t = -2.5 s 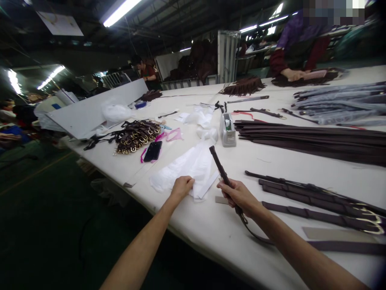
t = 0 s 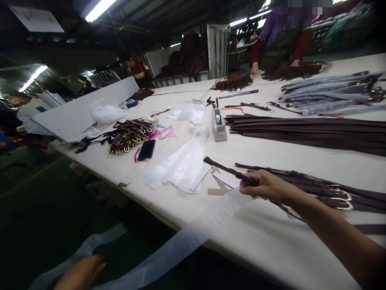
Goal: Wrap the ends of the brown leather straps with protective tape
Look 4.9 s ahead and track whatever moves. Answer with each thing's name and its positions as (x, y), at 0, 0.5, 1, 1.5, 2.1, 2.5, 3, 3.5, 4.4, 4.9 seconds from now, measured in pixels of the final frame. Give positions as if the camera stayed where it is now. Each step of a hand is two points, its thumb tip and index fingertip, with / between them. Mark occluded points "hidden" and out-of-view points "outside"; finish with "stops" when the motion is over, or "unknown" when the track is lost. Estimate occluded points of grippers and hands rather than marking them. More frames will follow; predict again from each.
brown leather strap with gold buckle: (274, 199) (317, 207) hidden hidden (295, 240) (275, 241) (278, 246) (277, 250) (267, 236) (260, 235)
long clear plastic sleeve: (172, 250) (203, 240) (218, 233) (233, 244) (243, 258) (251, 265) (257, 273) (260, 266) (243, 247) (243, 241)
right hand: (241, 192)/(244, 194) (265, 179)/(260, 185) unknown

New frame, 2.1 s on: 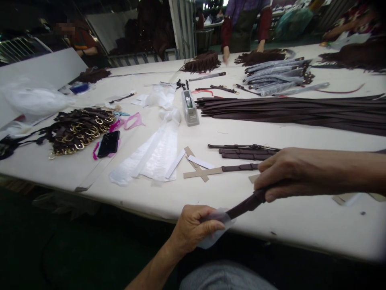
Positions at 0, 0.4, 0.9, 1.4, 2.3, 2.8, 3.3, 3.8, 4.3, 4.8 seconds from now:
brown leather strap with gold buckle: (253, 201) (240, 207) (242, 210) (241, 214) (234, 204) (228, 205) (229, 200) (224, 207) (234, 203) (234, 206)
long clear plastic sleeve: (215, 229) (222, 233) (226, 237) (228, 231) (215, 219) (215, 214) (209, 234) (217, 215) (221, 217) (221, 215)
left hand: (224, 225)/(220, 230) (228, 219)/(229, 221) (227, 223)/(233, 208) (230, 225)/(236, 207) (237, 229)/(223, 228) (235, 225)/(221, 222) (238, 235)/(229, 212) (230, 227)/(225, 217) (235, 227)/(229, 217) (239, 225)/(232, 210)
right hand: (268, 200)/(267, 206) (253, 204)/(254, 206) (251, 207)/(252, 209) (246, 212)/(252, 213) (239, 213)/(231, 200) (232, 206)/(233, 201) (229, 205)/(225, 202) (230, 205)/(227, 210) (232, 207)/(232, 209) (229, 212)/(226, 216)

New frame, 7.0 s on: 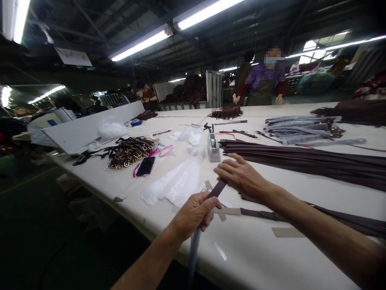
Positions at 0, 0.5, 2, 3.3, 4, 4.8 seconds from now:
brown leather strap with gold buckle: (202, 213) (198, 207) (221, 240) (105, 214) (224, 175) (233, 178)
long clear plastic sleeve: (194, 246) (197, 233) (221, 240) (105, 214) (224, 175) (233, 178)
left hand: (218, 198)/(220, 208) (199, 168)/(197, 157) (200, 184)/(205, 187) (110, 65)/(144, 45) unknown
right hand: (220, 179)/(215, 176) (195, 213)/(191, 222) (204, 188)/(213, 200) (112, 230)/(115, 208) unknown

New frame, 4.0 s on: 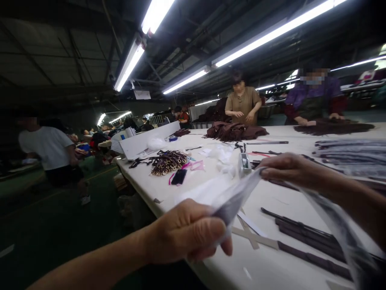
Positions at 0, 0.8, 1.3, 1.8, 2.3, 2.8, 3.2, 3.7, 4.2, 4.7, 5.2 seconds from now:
brown leather strap with gold buckle: (253, 181) (264, 193) (243, 182) (234, 193) (252, 210) (228, 205) (227, 197) (246, 212) (241, 232) (245, 238) (247, 238)
long clear plastic sleeve: (253, 181) (264, 193) (243, 182) (234, 193) (252, 210) (228, 205) (227, 197) (246, 212) (241, 232) (245, 238) (247, 238)
left hand: (218, 210)/(224, 239) (245, 218)/(231, 223) (232, 138)/(243, 157) (227, 134)/(238, 147) (249, 210)/(242, 213) (225, 191)/(232, 214) (217, 177)/(231, 193) (257, 224)/(254, 225) (257, 250)/(245, 245) (249, 251)/(248, 249) (249, 261)/(254, 244)

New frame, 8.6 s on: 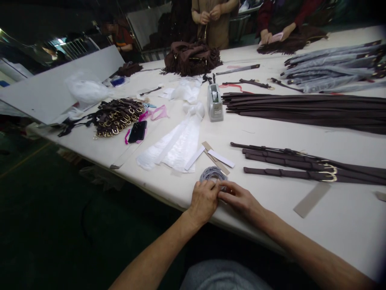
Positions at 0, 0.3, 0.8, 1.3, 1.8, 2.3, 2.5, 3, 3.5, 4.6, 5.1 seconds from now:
brown leather strap with gold buckle: (213, 180) (212, 179) (214, 181) (211, 178) (211, 176) (212, 176) (211, 175) (211, 176) (211, 175) (204, 162) (197, 159)
long clear plastic sleeve: (213, 180) (212, 179) (214, 181) (211, 178) (211, 176) (212, 176) (211, 175) (211, 176) (211, 175) (204, 162) (197, 159)
tan and white cardboard strip: (220, 188) (216, 187) (218, 178) (216, 182) (215, 185) (220, 190) (219, 193) (218, 190) (217, 190) (208, 170) (198, 162)
left hand: (218, 193)/(221, 184) (214, 195)/(220, 190) (209, 189)/(219, 169) (212, 190)/(214, 174) (212, 188)/(215, 188) (211, 190)/(217, 191) (213, 191)/(217, 193) (211, 190)/(217, 189) (214, 192)/(218, 193) (209, 174)/(208, 174) unknown
right hand: (228, 198)/(217, 196) (226, 193)/(216, 191) (225, 190)/(217, 191) (219, 186)/(218, 188) (220, 185)/(217, 188) (224, 192)/(217, 192) (220, 193)/(218, 191) (223, 190)/(215, 189) (226, 198)/(218, 195) (220, 132)/(216, 130) (214, 93)/(215, 96)

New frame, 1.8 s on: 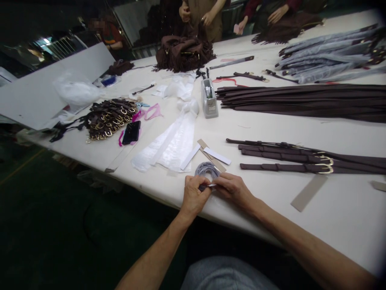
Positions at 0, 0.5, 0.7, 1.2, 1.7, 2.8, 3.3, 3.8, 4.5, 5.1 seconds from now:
brown leather strap with gold buckle: (207, 176) (207, 176) (207, 174) (207, 175) (207, 175) (198, 162) (191, 159) (185, 155) (199, 155) (205, 158)
long clear plastic sleeve: (207, 176) (207, 176) (207, 174) (207, 175) (207, 175) (198, 162) (191, 159) (185, 155) (199, 155) (205, 158)
tan and white cardboard strip: (210, 185) (215, 191) (214, 194) (214, 191) (212, 191) (202, 173) (193, 166) (186, 161) (204, 161) (210, 160)
small piece of clear tape: hidden hidden hidden hidden hidden hidden hidden (209, 111) (212, 168) (217, 167)
left hand: (208, 188)/(211, 188) (207, 190)/(213, 191) (209, 190)/(213, 192) (207, 190)/(213, 188) (210, 192)/(214, 193) (204, 174)/(203, 174) unknown
right hand: (216, 185)/(213, 187) (220, 192)/(213, 191) (215, 192)/(214, 191) (219, 190)/(211, 189) (222, 197)/(214, 195) (213, 130)/(208, 128) (207, 90)/(208, 92) (207, 111)/(210, 117) (207, 163)/(219, 167) (217, 164)/(219, 163)

